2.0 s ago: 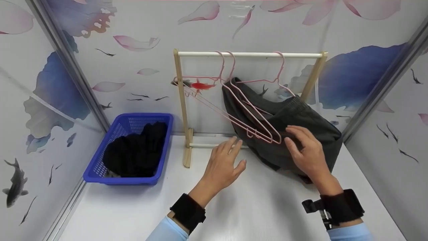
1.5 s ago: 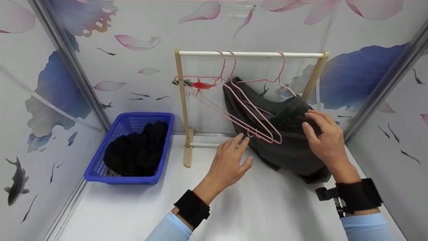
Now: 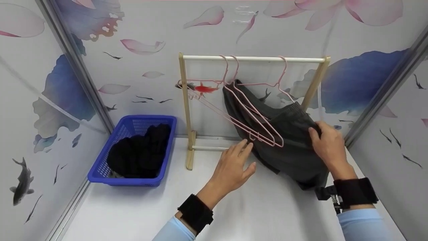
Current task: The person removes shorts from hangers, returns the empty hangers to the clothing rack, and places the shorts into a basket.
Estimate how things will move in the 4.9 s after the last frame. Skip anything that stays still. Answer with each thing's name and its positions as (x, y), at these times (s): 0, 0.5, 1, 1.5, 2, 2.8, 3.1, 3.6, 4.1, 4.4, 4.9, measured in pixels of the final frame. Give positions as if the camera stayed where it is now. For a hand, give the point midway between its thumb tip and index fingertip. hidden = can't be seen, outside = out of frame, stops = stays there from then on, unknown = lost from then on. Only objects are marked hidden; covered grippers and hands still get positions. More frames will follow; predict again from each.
dark gray shorts: (286, 137) (288, 138) (291, 135) (292, 146) (291, 155) (278, 167) (273, 171) (266, 176) (260, 184) (256, 186) (249, 190)
pink wire hanger: (278, 104) (280, 105) (290, 101) (291, 112) (291, 123) (273, 144) (265, 149) (257, 160) (247, 170) (242, 173) (234, 180)
left hand: (256, 153) (255, 150) (253, 148) (247, 149) (240, 152) (230, 160) (224, 163) (219, 168) (216, 168) (212, 167) (200, 167)
right hand: (314, 127) (320, 127) (331, 128) (332, 140) (329, 151) (313, 169) (304, 176) (296, 183) (288, 189) (284, 191) (279, 191)

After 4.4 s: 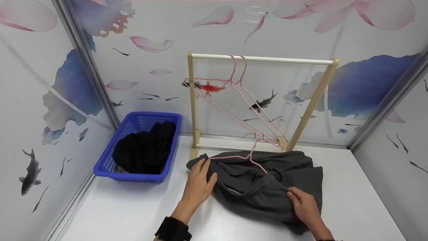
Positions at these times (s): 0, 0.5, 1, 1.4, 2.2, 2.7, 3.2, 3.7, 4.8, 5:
dark gray shorts: (259, 187) (253, 189) (251, 191) (248, 189) (245, 188) (246, 189) (245, 188) stops
pink wire hanger: (246, 173) (238, 180) stops
left hand: (216, 166) (204, 165) (194, 164) (200, 168) (203, 161) (205, 161) (205, 162) (197, 158) (187, 151) (185, 150)
right hand: (288, 192) (283, 192) (280, 191) (281, 193) (275, 199) (281, 204) stops

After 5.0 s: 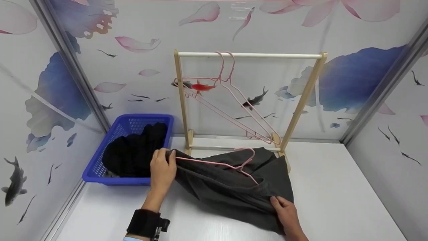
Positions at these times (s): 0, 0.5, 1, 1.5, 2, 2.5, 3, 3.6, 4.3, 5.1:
left hand: (177, 151) (174, 151) (167, 154) (166, 152) (169, 154) (177, 166) (172, 166) (173, 163) (180, 161) (180, 167)

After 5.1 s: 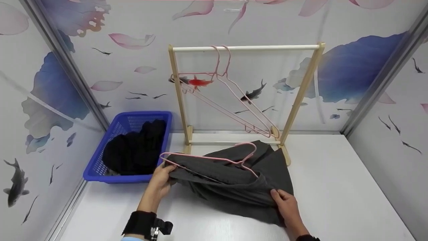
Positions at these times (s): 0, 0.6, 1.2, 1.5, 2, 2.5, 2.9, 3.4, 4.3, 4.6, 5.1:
pink wire hanger: (231, 174) (234, 172) (234, 170) (232, 171) (232, 170) (231, 167) (231, 164) (227, 162) (218, 165) (217, 165) (212, 165)
left hand: (180, 163) (194, 163) (191, 161) (188, 159) (174, 150) (192, 145) (209, 146) (223, 149) (229, 155) (227, 155) (222, 155)
right hand: (278, 194) (277, 194) (278, 193) (278, 194) (277, 193) (278, 192) (278, 189) (279, 185) (270, 169) (267, 168) (271, 168)

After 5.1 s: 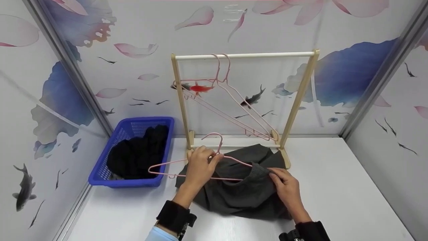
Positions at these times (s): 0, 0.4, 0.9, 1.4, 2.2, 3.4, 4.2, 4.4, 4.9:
pink wire hanger: (214, 167) (211, 167) (208, 167) (204, 166) (201, 163) (210, 165) (217, 168) (219, 164) (227, 156)
left hand: (223, 158) (218, 158) (215, 157) (211, 155) (210, 153) (219, 156) (221, 154) (219, 152) (213, 151)
right hand: (271, 171) (274, 170) (276, 172) (279, 176) (282, 180) (276, 170) (277, 177) (280, 176) (286, 173)

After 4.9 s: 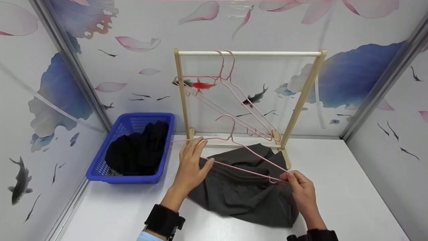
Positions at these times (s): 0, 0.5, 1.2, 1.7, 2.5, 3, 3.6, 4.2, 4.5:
pink wire hanger: (227, 155) (237, 141) (246, 127) (246, 115) (236, 100) (225, 96) (220, 97) (222, 100) (224, 100)
left hand: (214, 150) (211, 150) (208, 151) (207, 152) (205, 153) (206, 154) (206, 155) (212, 158) (214, 160)
right hand: (287, 174) (294, 169) (302, 161) (304, 150) (293, 134) (279, 125) (268, 125) (272, 133) (275, 142)

